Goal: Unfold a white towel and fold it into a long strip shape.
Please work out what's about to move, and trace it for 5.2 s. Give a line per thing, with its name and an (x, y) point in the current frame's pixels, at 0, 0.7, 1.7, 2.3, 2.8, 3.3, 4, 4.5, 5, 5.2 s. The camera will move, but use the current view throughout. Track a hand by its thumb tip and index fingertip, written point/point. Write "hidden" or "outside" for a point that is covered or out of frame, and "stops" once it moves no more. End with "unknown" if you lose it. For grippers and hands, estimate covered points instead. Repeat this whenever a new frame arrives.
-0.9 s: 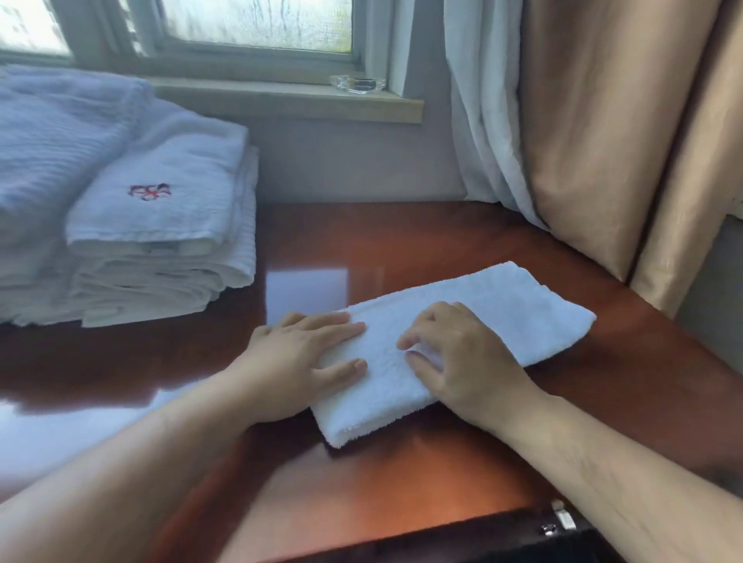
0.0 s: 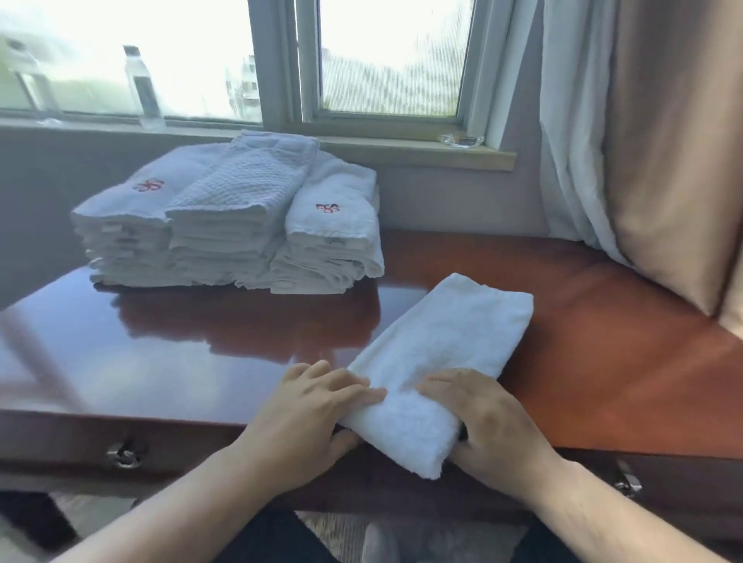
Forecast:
folded white towel with red flower logo: (439, 362) (365, 208) (355, 171) (335, 196) (326, 197) (326, 196) (334, 198) (331, 171) stops
left hand: (366, 431)/(381, 396) (333, 147)/(307, 101) (330, 148)/(338, 167) (315, 178)/(293, 165) (309, 182)/(307, 171) (305, 179)/(302, 166) (320, 189)/(301, 180) (317, 211)/(294, 199) (331, 207)/(301, 178) (339, 205)/(312, 174)
right hand: (430, 426)/(418, 391) (383, 163)/(388, 154) (375, 90)/(375, 100) (349, 164)/(353, 177) (351, 178)/(353, 186) (345, 150)/(354, 146) (323, 165)/(318, 169) (375, 199)/(380, 192) (414, 195)/(421, 163) (408, 185)/(416, 155)

